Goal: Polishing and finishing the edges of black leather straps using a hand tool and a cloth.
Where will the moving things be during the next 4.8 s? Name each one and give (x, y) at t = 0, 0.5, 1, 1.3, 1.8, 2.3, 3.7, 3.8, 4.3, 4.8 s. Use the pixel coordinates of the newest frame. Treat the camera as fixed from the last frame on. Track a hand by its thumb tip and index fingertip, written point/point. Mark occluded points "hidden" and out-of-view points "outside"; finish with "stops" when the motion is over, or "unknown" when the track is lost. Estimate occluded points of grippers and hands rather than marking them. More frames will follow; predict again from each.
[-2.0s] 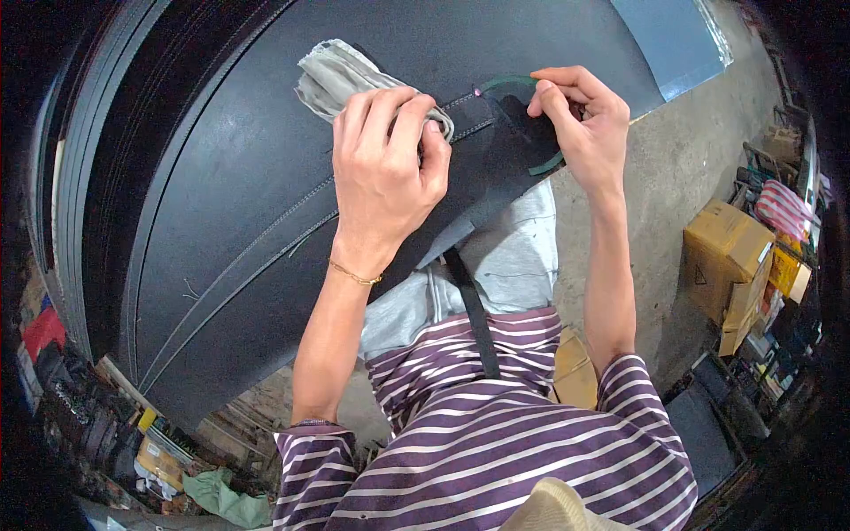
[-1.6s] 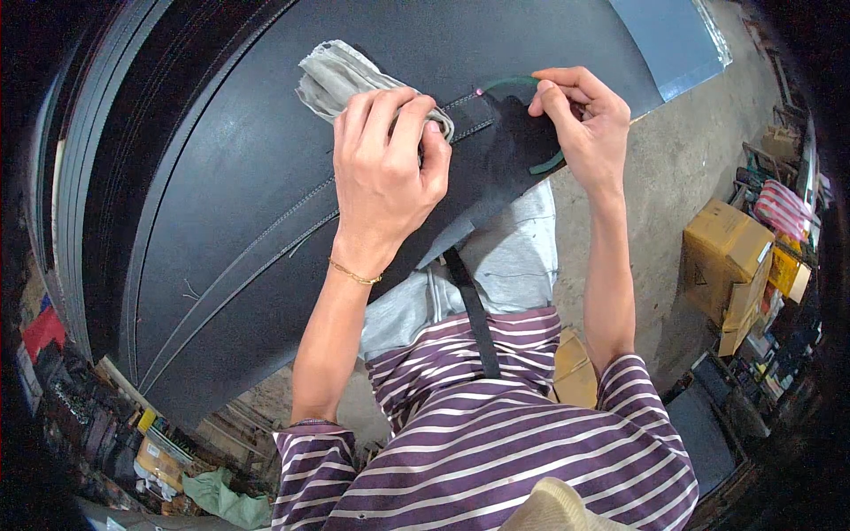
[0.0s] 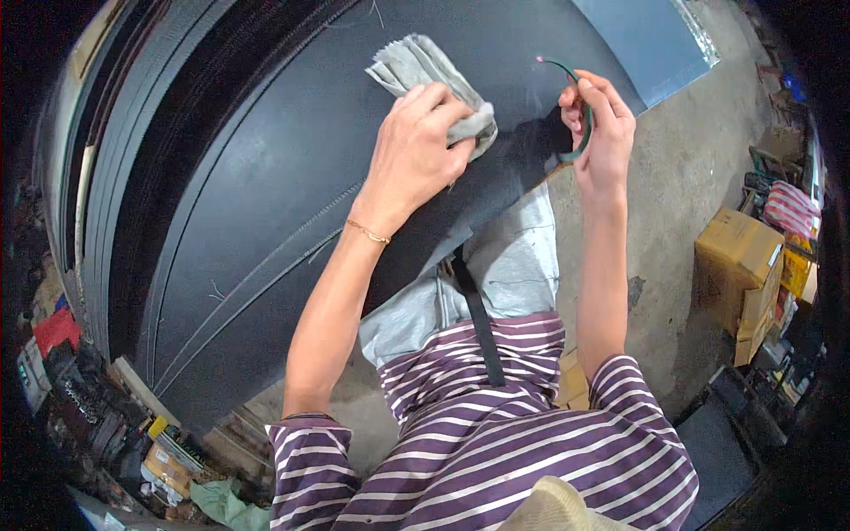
grey cloth rag: (436, 86) (433, 98) (435, 99) (433, 97) (431, 95) (431, 95) (552, 252) (523, 245) (481, 197) (481, 96)
curved green incense coil piece with glowing tip: (586, 104) (586, 121) (664, 129) (696, 142) (672, 145) (610, 139) (648, 202) (646, 173) (622, 142) (638, 178)
left hand: (461, 134)/(467, 108) (460, 144)/(463, 116) (461, 146)/(466, 116) (458, 145)/(463, 118) (457, 140)/(459, 115) (456, 140)/(457, 114) (564, 242)/(556, 242) (535, 228)/(530, 229) (463, 199)/(461, 173) (478, 111)/(472, 88)
right hand: (585, 82)/(570, 74) (595, 97)/(574, 93) (673, 133)/(661, 122) (695, 134)/(687, 127) (672, 146)/(668, 138) (602, 146)/(608, 134) (641, 201)/(648, 196) (648, 173)/(649, 167) (625, 141)/(616, 137) (646, 177)/(637, 171)

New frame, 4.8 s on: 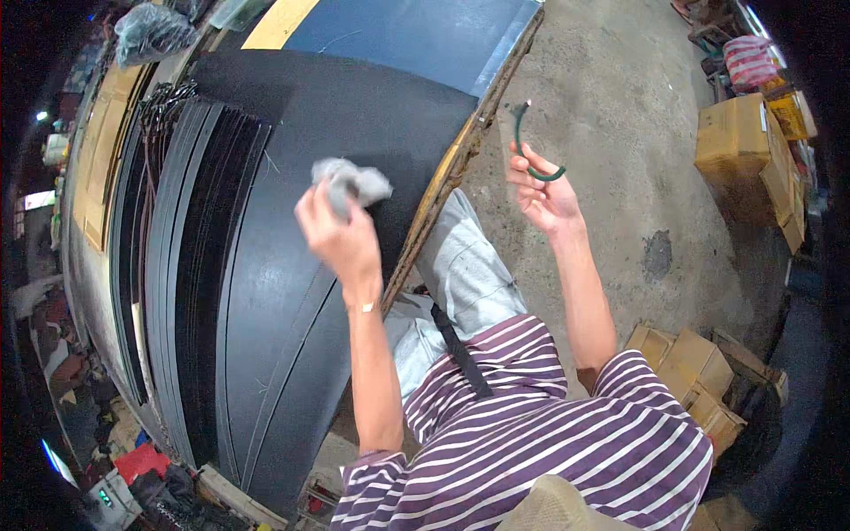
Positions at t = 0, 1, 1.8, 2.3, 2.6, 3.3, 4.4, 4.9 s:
grey cloth rag: (349, 185) (271, 220) (300, 222) (297, 226) (306, 236) stops
curved green incense coil piece with glowing tip: (522, 154) (534, 138) (501, 126) (402, 165) (405, 174) stops
left hand: (354, 196)/(340, 184) (290, 238)/(285, 224) (362, 236)/(354, 211) (336, 256)/(319, 239) (324, 258)/(318, 241) stops
right hand: (530, 147)/(515, 149) (539, 147)/(526, 132) (498, 113)/(483, 103) (385, 157)/(378, 151) (389, 169)/(381, 163) stops

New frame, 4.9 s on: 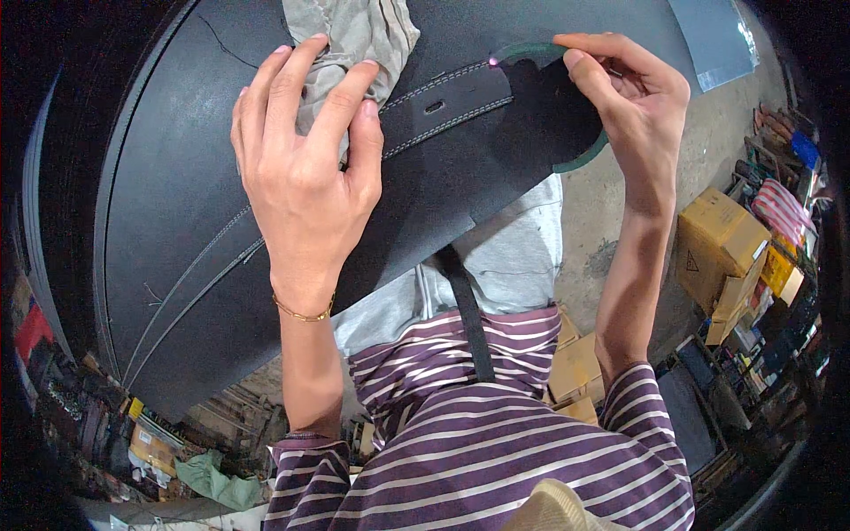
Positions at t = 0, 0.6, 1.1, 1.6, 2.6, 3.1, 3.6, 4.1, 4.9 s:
grey cloth rag: (348, 54) (348, 51) (346, 48) (438, 20) (403, 12) (420, 28) (308, 22) (306, 35) (306, 35)
curved green incense coil piece with glowing tip: (595, 82) (595, 81) (592, 85) (654, 71) (649, 43) (652, 49) (648, 46) (645, 47) (689, 121)
right hand: (573, 56)/(563, 40) (574, 52)/(564, 36) (569, 56)/(557, 41) (655, 38)/(636, 15) (668, 40)/(651, 14) (671, 44)/(656, 18) (666, 43)/(655, 15) (664, 53)/(651, 24) (681, 136)/(686, 121)

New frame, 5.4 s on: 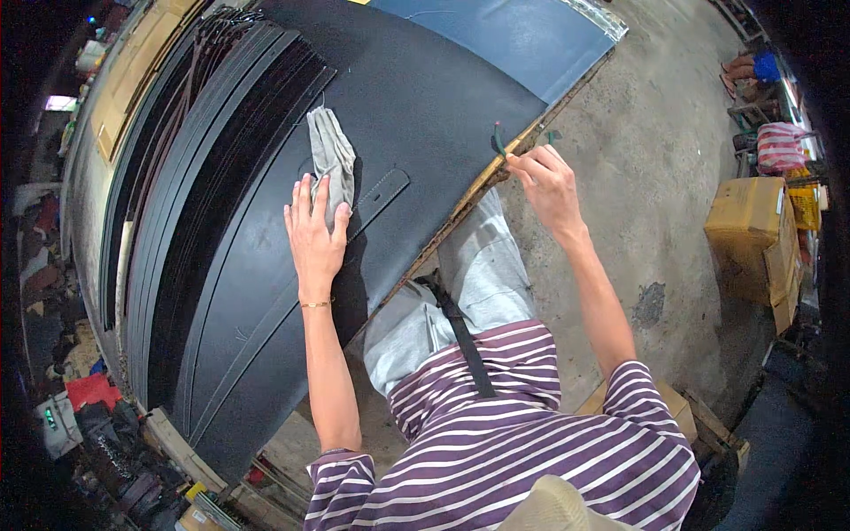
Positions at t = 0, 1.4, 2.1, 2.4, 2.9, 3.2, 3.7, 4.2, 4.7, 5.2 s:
curved green incense coil piece with glowing tip: (511, 157) (565, 155) (338, 212) (303, 246) (347, 223) (378, 180) (377, 203) (537, 114) (548, 140) (561, 138)
left hand: (342, 206)/(323, 178) outside (440, 484)/(441, 468) (400, 491)/(441, 476) (414, 487)/(453, 462) (410, 498)/(463, 456) (416, 500)/(450, 463) (429, 470)/(449, 454) (434, 474)/(465, 465) (435, 475)/(463, 469)
right hand: (515, 170)/(513, 159) (566, 145)/(568, 132) (339, 192)/(334, 200) (302, 226)/(302, 238) (337, 199)/(338, 198) (370, 168)/(374, 158) (371, 202)/(379, 183) (537, 120)/(536, 108) (565, 133)/(573, 139) (567, 138)/(567, 129)

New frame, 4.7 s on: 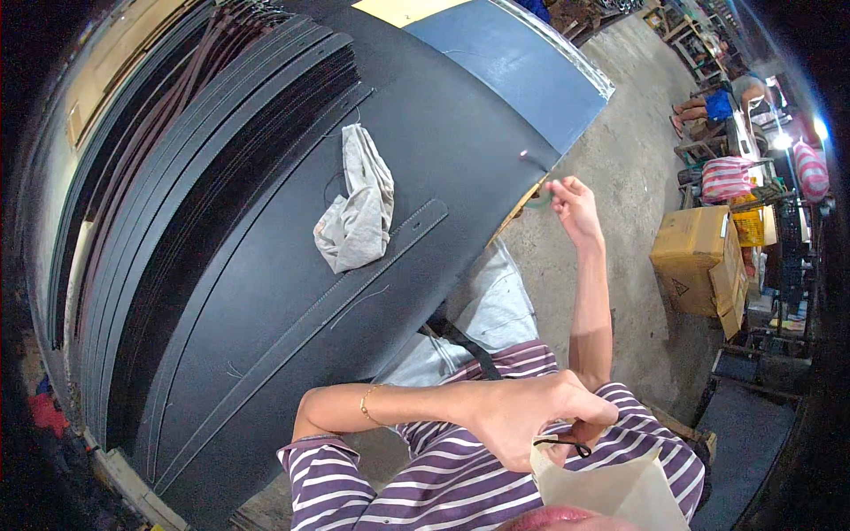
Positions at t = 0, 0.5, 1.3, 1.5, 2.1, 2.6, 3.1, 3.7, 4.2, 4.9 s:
curved green incense coil piece with glowing tip: (550, 182) (561, 181) (534, 187) (563, 180) (550, 228) (537, 232) (523, 246) (557, 184) (537, 199) (561, 234)
left hand: (551, 462)/(574, 445) (549, 464)/(573, 449) (551, 472)/(567, 443) (542, 470)/(570, 443) (549, 464)/(572, 452) (552, 460)/(571, 452) (548, 460)/(567, 450) (553, 457)/(569, 449) (550, 455)/(568, 446) (526, 413)/(526, 409)
right hand: (566, 177)/(571, 182) (567, 181)/(567, 173) (536, 198)/(538, 184) (554, 193)/(560, 179) (552, 231)/(545, 213) (549, 224)/(527, 210) (539, 242)/(517, 234) (558, 185)/(558, 181) (548, 196)/(531, 185) (572, 234)/(551, 218)

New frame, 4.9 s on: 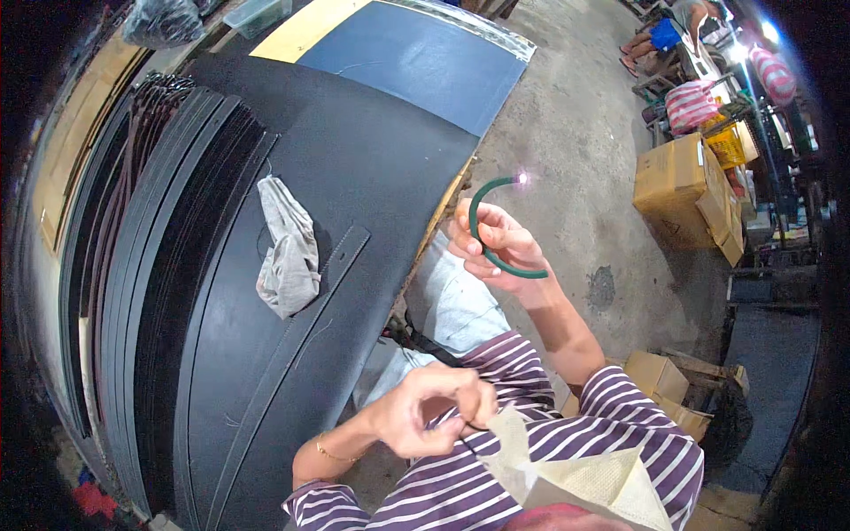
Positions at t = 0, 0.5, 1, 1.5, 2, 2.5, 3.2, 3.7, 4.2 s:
grey cloth rag: (288, 252) (288, 252) (288, 252) (288, 252) (288, 252) (288, 252) (288, 252) (287, 210) (438, 148)
curved green incense coil piece with glowing tip: (474, 232) (536, 151) (516, 99) (488, 86) (499, 90) stops
left hand: (464, 429)/(461, 425) (473, 456)/(486, 460) (503, 448)/(513, 457) (494, 463)/(499, 472) (464, 501)/(462, 498) outside (466, 495)/(443, 470) (302, 237)/(280, 215) (446, 180)/(443, 153)
right hand: (489, 229)/(462, 217) (541, 154)/(536, 144) (520, 103)/(518, 96) (493, 84)/(491, 79) (627, 242)/(592, 225) (652, 477)/(640, 470) (631, 489)/(608, 483) (476, 309)/(470, 312) (513, 274)/(506, 278)

